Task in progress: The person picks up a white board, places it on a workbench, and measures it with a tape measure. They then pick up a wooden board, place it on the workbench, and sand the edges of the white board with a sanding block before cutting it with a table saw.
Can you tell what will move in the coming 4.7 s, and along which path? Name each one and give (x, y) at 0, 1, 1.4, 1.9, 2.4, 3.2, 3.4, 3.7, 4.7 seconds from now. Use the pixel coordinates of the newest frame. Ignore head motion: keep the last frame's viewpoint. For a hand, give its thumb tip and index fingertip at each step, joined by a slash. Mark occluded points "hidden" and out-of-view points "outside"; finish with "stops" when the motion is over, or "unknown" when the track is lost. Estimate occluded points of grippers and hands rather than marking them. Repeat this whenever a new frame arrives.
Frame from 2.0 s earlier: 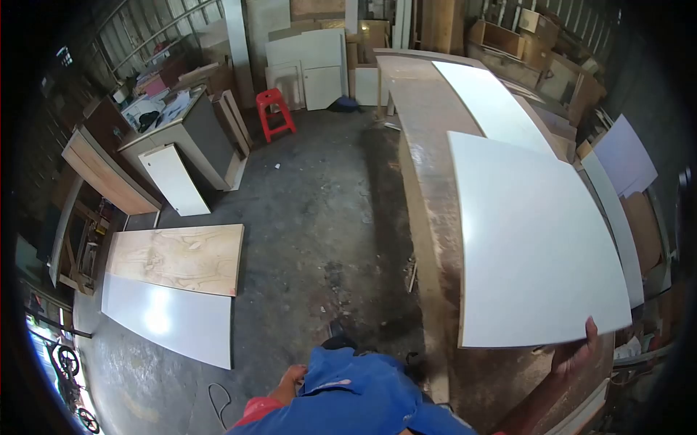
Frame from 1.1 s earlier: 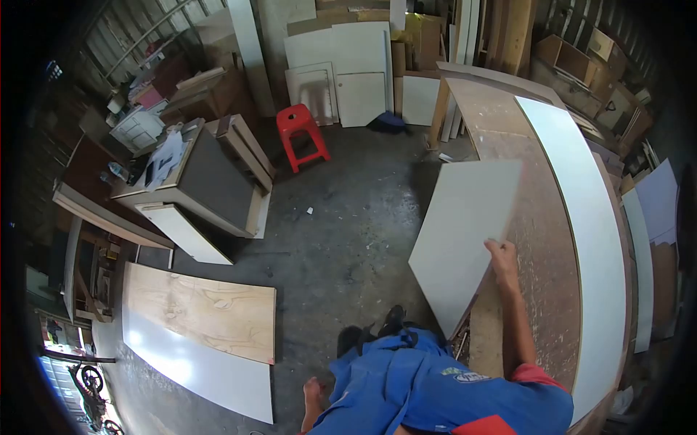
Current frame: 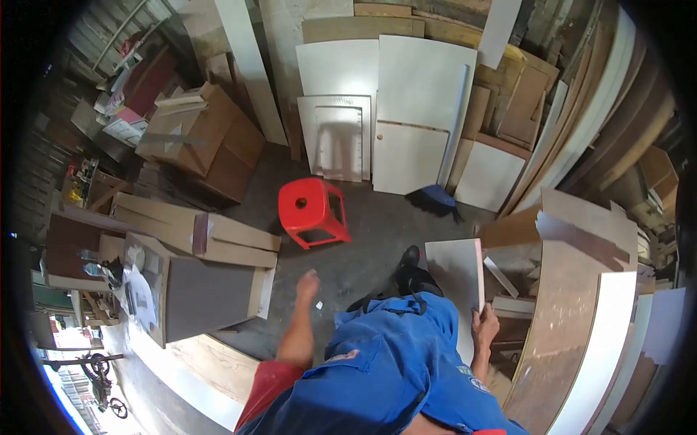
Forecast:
square white board with plywood back: (457, 285) (362, 133) (308, 131) (281, 139) (297, 149) (327, 138) stops
small white panel: (339, 141) (339, 141) (339, 141) (340, 142) (345, 165) (419, 223) (428, 227) (429, 216) (488, 188)
left hand: (317, 276)/(316, 269) (323, 153)/(324, 150) (332, 127)/(321, 127) (286, 135)/(282, 136) (301, 141)/(295, 143) (331, 150)/(325, 139) (316, 188)/(311, 184) (307, 217)/(306, 220) (349, 237)/(346, 237)
right hand: (476, 308)/(482, 310) (371, 121)/(375, 117) (302, 115)/(307, 111) (333, 113)/(340, 107) (351, 141)/(352, 138) (428, 202)/(434, 204) (437, 207)/(443, 207) (441, 198)/(448, 198) (506, 165)/(506, 166)

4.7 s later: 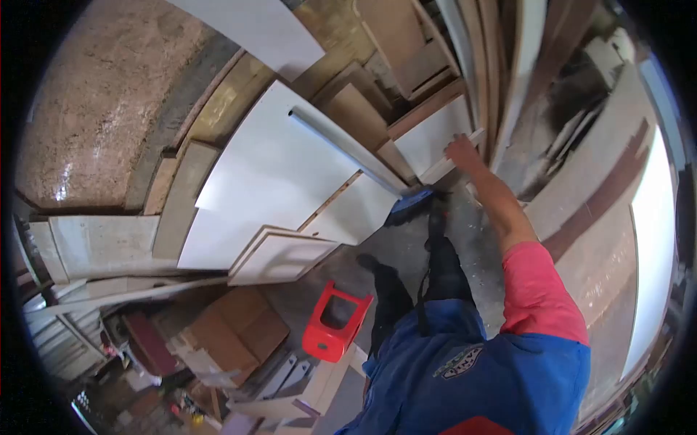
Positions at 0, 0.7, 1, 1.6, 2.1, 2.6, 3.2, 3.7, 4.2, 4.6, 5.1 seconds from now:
small white panel: (446, 163) (439, 148) stops
blue broom: (359, 161) (366, 165) (359, 255) (247, 389) (242, 346) (258, 357) hidden hidden hidden hidden hidden
left hand: (379, 357)/(377, 354) (394, 368)/(385, 362) (436, 378)/(435, 375) (426, 394)/(427, 389) (435, 391)/(436, 386) (420, 376)/(423, 372) (485, 376)/(488, 370) (495, 384)/(497, 379) (542, 412)/(545, 406) (587, 402)/(589, 399) (602, 395)/(604, 388)
right hand: (451, 153)/(451, 152) (316, 137)/(324, 128) (317, 270)/(321, 258) (218, 409)/(222, 403) (216, 362)/(216, 355) (304, 351)/(300, 351) (399, 422)/(399, 419) (434, 405)/(432, 404) (517, 427)/(516, 425) (565, 420)/(564, 419) (617, 389)/(617, 387)

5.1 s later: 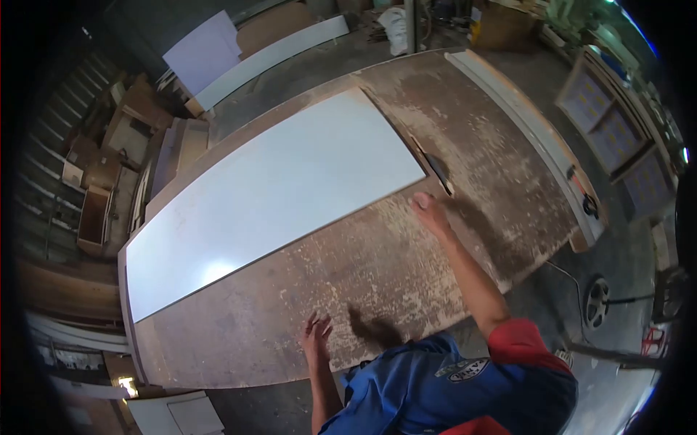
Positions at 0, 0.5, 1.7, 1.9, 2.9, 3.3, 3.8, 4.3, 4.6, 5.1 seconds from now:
long white board: (267, 196) (287, 192) (295, 234) (316, 246) (282, 336) (278, 331) (254, 330) stops
tape measure with yellow blade: (589, 206) (589, 206) (589, 206) (589, 206) (589, 206) (589, 206) (592, 215) (510, 352) (467, 403) outside
left hand: (318, 319)/(314, 309) (320, 234)/(317, 236) (313, 300)/(321, 294) (358, 326)/(366, 319) outside outside (454, 403)/(444, 400) (492, 364)/(485, 355) (415, 421)/(411, 416) (316, 427)/(315, 418)
right hand: (411, 199)/(416, 193) (398, 161)/(406, 153) (449, 217)/(443, 220) (511, 255)/(499, 252) (400, 431)/(400, 425) (556, 254)/(555, 244) (579, 203)/(581, 194) (509, 356)/(504, 343) (464, 405)/(457, 392) (478, 420)/(475, 415)

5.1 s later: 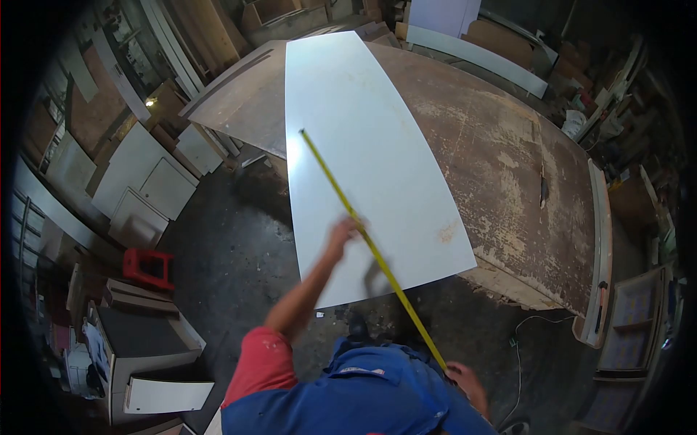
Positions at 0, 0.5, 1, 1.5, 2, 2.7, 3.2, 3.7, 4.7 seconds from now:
tape measure with yellow blade: (452, 375) (431, 350) (422, 371) (410, 241) (409, 206) (442, 308) (444, 311) stops
left hand: (352, 226)/(357, 221) (396, 233)/(397, 239) (356, 216)/(340, 197) (355, 263)/(340, 238) stops
right hand: (448, 368)/(446, 363) (426, 346)/(429, 337) (423, 363)/(422, 361) (407, 223)/(409, 230) (406, 193)/(406, 202) (437, 302)/(444, 299) (439, 306)/(447, 303) (447, 304)/(455, 302) (444, 305)/(454, 302)

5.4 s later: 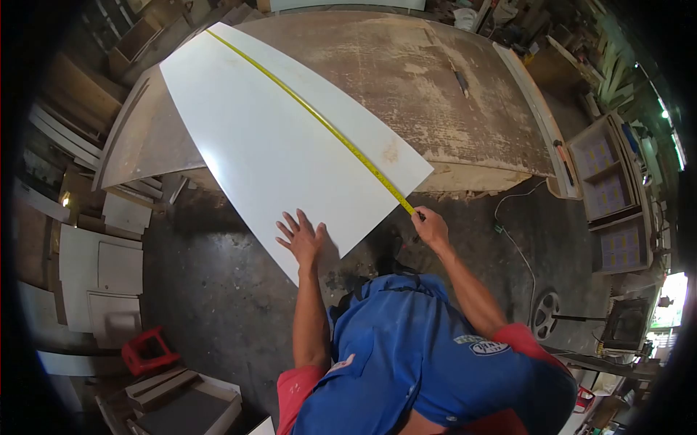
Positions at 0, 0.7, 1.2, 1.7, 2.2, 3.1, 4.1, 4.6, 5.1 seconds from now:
long white board: (278, 136) (278, 136) (278, 136) (278, 136) (278, 136) (329, 197) (346, 228) (336, 257) (359, 312)
tape measure with yellow blade: (420, 216) (413, 228) (448, 241) (509, 177) (520, 141) (541, 166) hidden hidden hidden
right hand: (415, 209)/(417, 206) (410, 221)/(410, 223) (441, 239)/(440, 237) (501, 179)/(506, 173) (511, 145)/(515, 136) (470, 192)/(464, 188) (382, 175)/(373, 187) (399, 207)/(391, 224) (388, 229)/(391, 228)

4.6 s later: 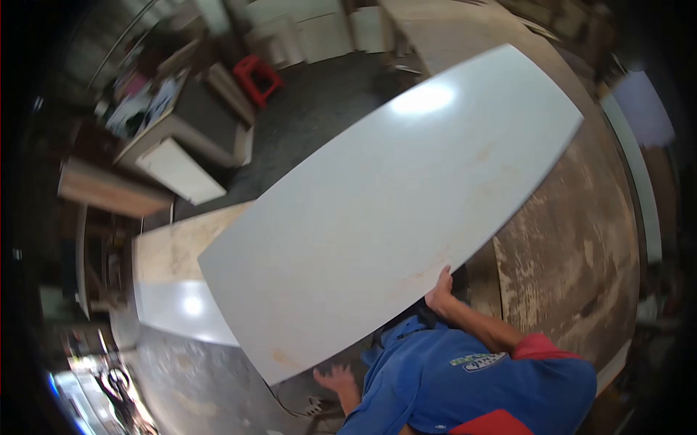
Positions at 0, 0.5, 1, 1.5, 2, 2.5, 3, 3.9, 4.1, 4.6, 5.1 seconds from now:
long white board: (387, 207) (355, 219) (377, 219) (377, 220) (403, 141) (380, 91) (348, 5) outside outside outside outside
left hand: (313, 365)/(318, 357) (325, 330)/(327, 322) (324, 334)/(325, 326) (337, 332)/(338, 321) (329, 265)/(337, 251) (310, 143)/(330, 140) (275, 57)/(294, 58) outside outside outside outside
right hand: (448, 259)/(429, 257) (422, 241)/(424, 247) (404, 101)/(405, 93) (402, 95)/(412, 94) (403, 4)/(429, 9) outside unknown

